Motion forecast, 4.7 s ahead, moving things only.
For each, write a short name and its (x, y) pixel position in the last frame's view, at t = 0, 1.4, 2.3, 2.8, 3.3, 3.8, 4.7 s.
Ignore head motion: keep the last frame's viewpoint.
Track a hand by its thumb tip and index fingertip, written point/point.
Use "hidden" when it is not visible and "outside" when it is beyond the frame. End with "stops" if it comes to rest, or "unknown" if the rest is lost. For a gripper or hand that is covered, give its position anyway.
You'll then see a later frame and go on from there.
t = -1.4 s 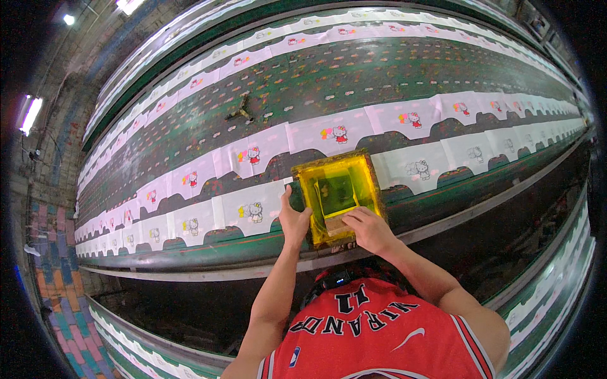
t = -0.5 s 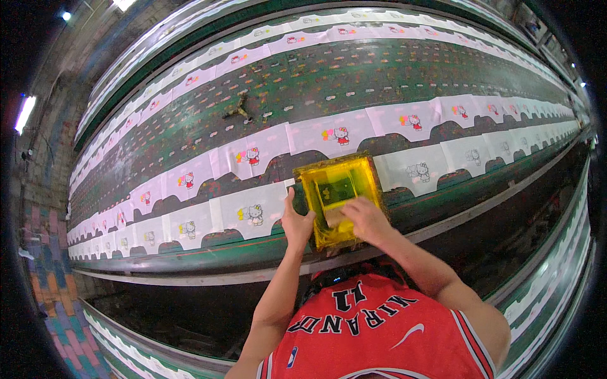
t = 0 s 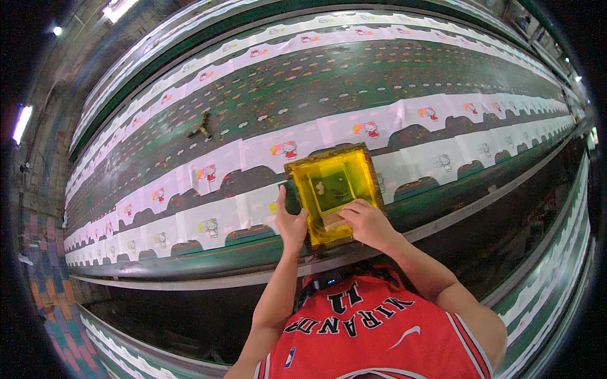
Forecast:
yellow-inked screen printing frame: (335, 194) (372, 189) (438, 167) (439, 170) (443, 168) (443, 167) (479, 154)
wooden squeegee: (340, 218) (364, 168) (449, 182) (456, 190) (436, 146) (452, 183) (493, 165)
left hand: (303, 208)/(281, 186) (343, 201)/(321, 178) (416, 179)/(399, 156) (418, 180)/(399, 158) (421, 178)/(403, 156) (425, 176)/(407, 154) (467, 161)/(456, 141)
right hand: (352, 224)/(343, 215) (374, 173)/(367, 166) (455, 187)/(452, 179) (463, 193)/(458, 186) (441, 150)/(438, 145) (461, 189)/(457, 183) (498, 170)/(495, 163)

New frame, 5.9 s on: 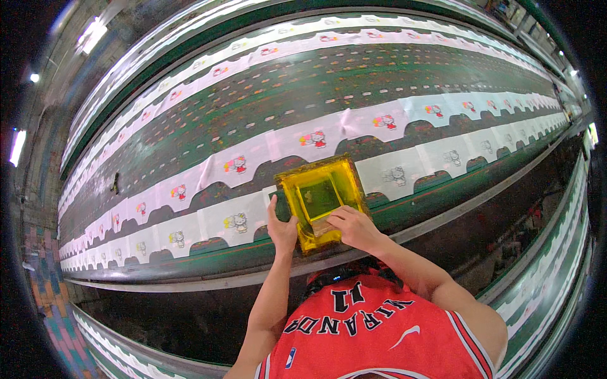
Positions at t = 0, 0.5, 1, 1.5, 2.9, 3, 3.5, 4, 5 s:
yellow-inked screen printing frame: (322, 203) (390, 185) (391, 184) (391, 183) (447, 165) (447, 166) (449, 167) (449, 166) (483, 152)
wooden squeegee: (328, 223) (400, 200) (404, 200) (392, 176) (461, 177) (462, 177) (462, 184) (449, 155) (493, 161)
left hand: (294, 215)/(276, 194) (363, 194)/(345, 175) (364, 194)/(346, 174) (366, 195)/(348, 174) (430, 173)/(416, 154) (430, 172)/(417, 153) (431, 174)/(418, 154) (431, 174)/(418, 155) (472, 158)/(463, 141)
right hand: (340, 228)/(333, 221) (410, 205)/(403, 198) (414, 208)/(407, 199) (401, 182)/(395, 175) (468, 182)/(464, 174) (468, 182)/(464, 174) (467, 187)/(463, 181) (455, 160)/(452, 156) (498, 165)/(495, 159)

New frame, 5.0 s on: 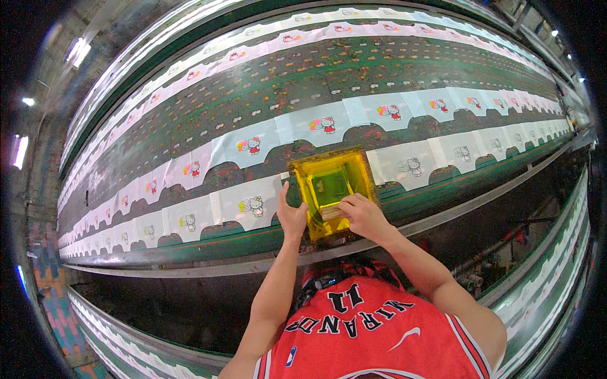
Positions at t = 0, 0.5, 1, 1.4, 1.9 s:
yellow-inked screen printing frame: (334, 193) (336, 195) (336, 196) (338, 194) (407, 177)
wooden squeegee: (337, 210) (342, 221) (329, 179) (342, 210) (414, 188)
left hand: (302, 203)/(286, 182) (303, 204)/(287, 183) (307, 204)/(289, 182) (309, 203)/(292, 181) (380, 185)/(363, 164)
right hand: (349, 217)/(341, 208) (354, 227)/(345, 218) (341, 186)/(333, 179) (357, 216)/(348, 207) (423, 196)/(416, 186)

